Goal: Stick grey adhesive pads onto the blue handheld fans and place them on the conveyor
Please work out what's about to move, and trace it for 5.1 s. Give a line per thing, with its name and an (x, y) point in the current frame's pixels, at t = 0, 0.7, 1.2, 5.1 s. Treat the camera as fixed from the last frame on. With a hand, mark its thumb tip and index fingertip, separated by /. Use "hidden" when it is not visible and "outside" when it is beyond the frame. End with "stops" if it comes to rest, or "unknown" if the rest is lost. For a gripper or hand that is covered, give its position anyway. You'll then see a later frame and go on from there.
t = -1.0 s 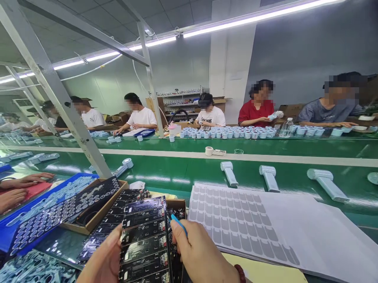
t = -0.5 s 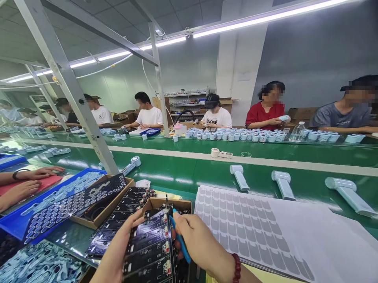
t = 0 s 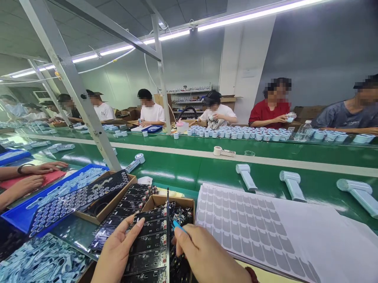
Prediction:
blue-handled cutters: (178, 228) (177, 236) (173, 246) (191, 239)
left hand: (148, 219)/(144, 211) (143, 222)/(142, 220) (145, 222)/(145, 220) unknown
right hand: (177, 223)/(182, 253) (169, 216)/(171, 247) (173, 211)/(174, 242) (190, 226)/(192, 261)

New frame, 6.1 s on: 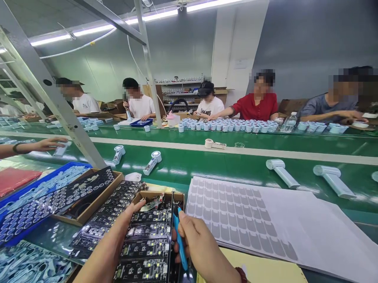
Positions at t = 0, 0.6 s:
blue-handled cutters: (180, 237) (167, 244)
left hand: (140, 205)/(145, 202) (142, 222)/(145, 220)
right hand: (180, 202)/(181, 233) (178, 213)/(170, 243)

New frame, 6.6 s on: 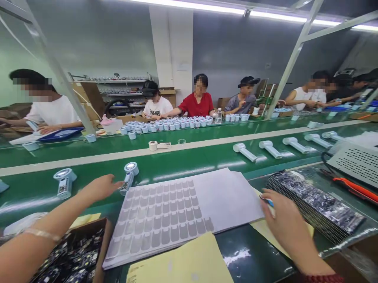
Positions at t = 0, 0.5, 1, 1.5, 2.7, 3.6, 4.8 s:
blue-handled cutters: (267, 204) (275, 212) stops
light blue handheld fan: (129, 178) (133, 166) (139, 194) (148, 234) (127, 277) (125, 279) outside
grey adhesive pad: hidden hidden hidden (212, 219) outside outside hidden
left hand: (119, 185)/(109, 187) (136, 169)/(137, 170) unknown
right hand: (258, 206)/(255, 202) (216, 226)/(206, 215) (217, 222)/(210, 210) (216, 219)/(218, 206) outside/(147, 266) outside/(139, 274) outside

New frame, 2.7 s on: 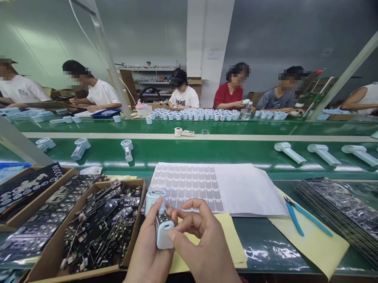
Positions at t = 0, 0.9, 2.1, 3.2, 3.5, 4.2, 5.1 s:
light blue handheld fan: (161, 219) (160, 219) (142, 242) (163, 218) (165, 213) (167, 162) (179, 149)
light blue handheld fan: (128, 149) (128, 149) (128, 149) (128, 149) (128, 149) (128, 149) (156, 148)
left hand: (165, 201)/(165, 203) (165, 203)/(165, 205) (156, 244)/(160, 229) (158, 197)/(166, 194) (158, 194)/(168, 189) (174, 172)/(173, 164) (161, 145)/(158, 147)
right hand: (172, 236)/(180, 212) (168, 239)/(174, 215) (186, 237)/(185, 242) (170, 241)/(172, 244) (171, 235)/(172, 237) (213, 176)/(213, 180) (215, 171)/(212, 161)

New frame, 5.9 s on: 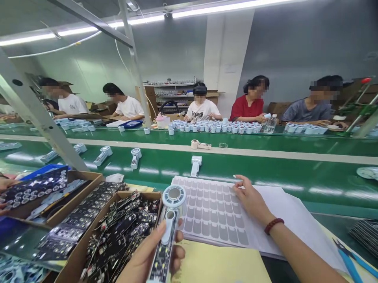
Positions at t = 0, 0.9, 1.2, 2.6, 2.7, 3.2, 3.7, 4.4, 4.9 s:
light blue handheld fan: hidden (165, 250) (167, 250) (175, 259) (176, 259) (185, 241) (194, 236) (182, 159) (186, 163)
light blue handheld fan: (135, 158) (135, 158) (135, 158) (135, 158) (135, 158) (135, 158) (135, 158) (135, 158) (165, 153)
right hand: (237, 186)/(234, 178) (177, 275)/(186, 229) (178, 271)/(187, 227) outside outside (188, 265)/(193, 273) (198, 245)/(203, 256) (241, 201)/(233, 189) (241, 200)/(233, 187)

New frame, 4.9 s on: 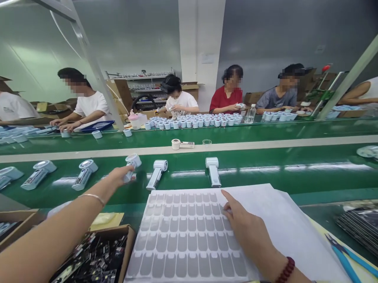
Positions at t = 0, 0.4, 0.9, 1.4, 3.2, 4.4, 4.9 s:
light blue handheld fan: (131, 167) (126, 227) outside outside hidden (146, 181) (145, 172)
grey adhesive pad: hidden (211, 239) outside outside hidden hidden hidden
left hand: (138, 160)/(138, 162) (124, 228)/(137, 220) (145, 282)/outside outside unknown
right hand: (229, 211)/(220, 194) (221, 240)/(221, 205) outside outside outside (235, 230)/(226, 204) (239, 231)/(223, 210)

